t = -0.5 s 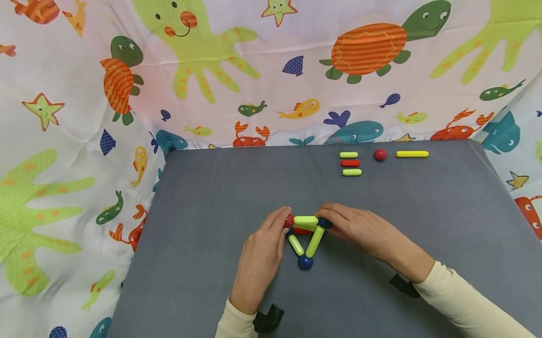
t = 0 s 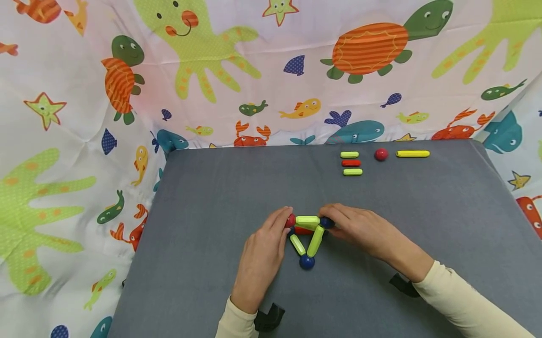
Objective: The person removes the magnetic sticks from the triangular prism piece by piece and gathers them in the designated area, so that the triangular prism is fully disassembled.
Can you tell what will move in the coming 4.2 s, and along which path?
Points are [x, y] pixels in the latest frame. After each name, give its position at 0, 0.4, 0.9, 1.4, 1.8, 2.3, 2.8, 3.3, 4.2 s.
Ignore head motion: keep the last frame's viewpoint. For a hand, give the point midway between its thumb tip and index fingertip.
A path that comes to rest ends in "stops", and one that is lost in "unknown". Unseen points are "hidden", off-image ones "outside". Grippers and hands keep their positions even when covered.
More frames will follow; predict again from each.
blue magnetic ball: [326, 223] [328, 225] [342, 210] [366, 185] [381, 171] stops
right hand: [326, 226] [328, 226] [340, 213] [365, 189] [379, 174] [384, 170] [383, 169] [348, 196] [326, 223]

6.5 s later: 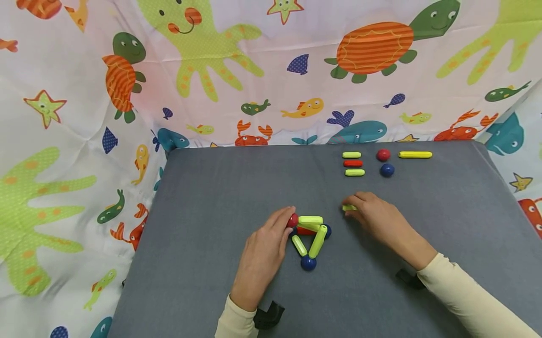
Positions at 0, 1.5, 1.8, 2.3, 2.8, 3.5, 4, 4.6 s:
short lime green magnetic stick: [350, 207] [356, 182] stops
right hand: [346, 211] [355, 184] [344, 189] [317, 211] [305, 225] [300, 224] stops

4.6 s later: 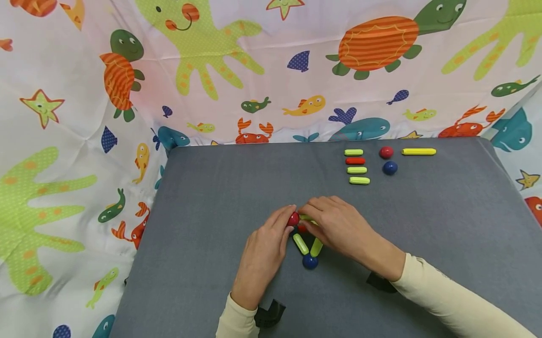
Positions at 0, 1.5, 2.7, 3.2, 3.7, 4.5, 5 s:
short lime green magnetic stick: [307, 218] [360, 190] stops
long lime green magnetic stick: [317, 246] [317, 246] [317, 246] [317, 246] [322, 245] [336, 260] [322, 264]
right hand: [303, 220] [361, 192] [354, 196] [324, 228] [324, 240] [338, 261] [319, 264]

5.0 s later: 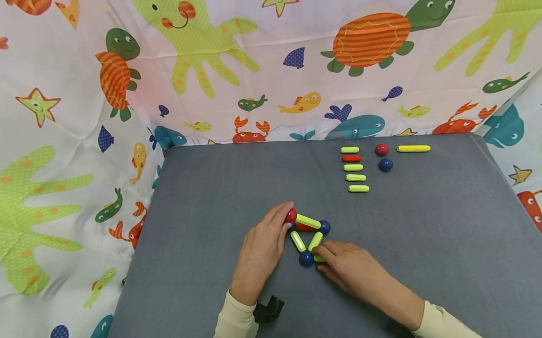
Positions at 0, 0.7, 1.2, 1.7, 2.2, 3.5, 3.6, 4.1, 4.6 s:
long lime green magnetic stick: [320, 258] [316, 258] [347, 238] [378, 218] [402, 190] [410, 162] [411, 162] [418, 161] [418, 161]
right hand: [317, 260] [317, 260] [325, 251] [370, 219] [393, 193] [404, 165] [405, 165] [366, 183] [324, 228]

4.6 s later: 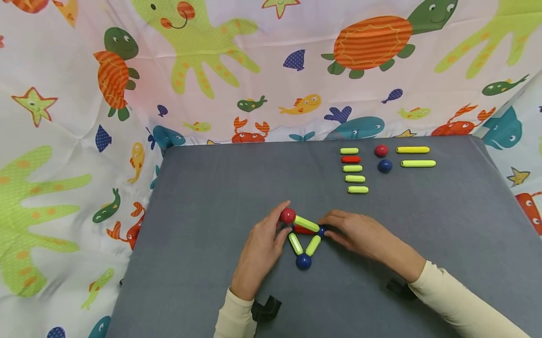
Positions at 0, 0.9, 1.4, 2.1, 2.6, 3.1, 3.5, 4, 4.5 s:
red magnetic ball: [288, 215] [288, 215] [287, 218] [287, 218] [287, 219] [297, 204] [322, 196] [371, 181] [390, 179]
left hand: [292, 216] [292, 226] stops
right hand: [323, 230] [294, 217] [286, 221] [285, 221] [286, 220] [296, 210] [320, 200] [367, 184] [387, 181]

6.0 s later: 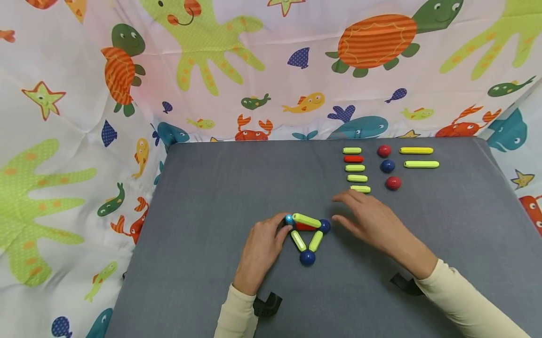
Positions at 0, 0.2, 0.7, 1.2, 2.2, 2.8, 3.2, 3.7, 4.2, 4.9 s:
long lime green magnetic stick: [307, 221] [307, 221] [308, 219] [325, 214] [339, 216] [396, 195] [423, 190] [432, 182] [424, 183] [439, 180]
right hand: [334, 211] [319, 221] [311, 223] [324, 222] [334, 221] [390, 202] [419, 191] [431, 187] [422, 186] [382, 184]

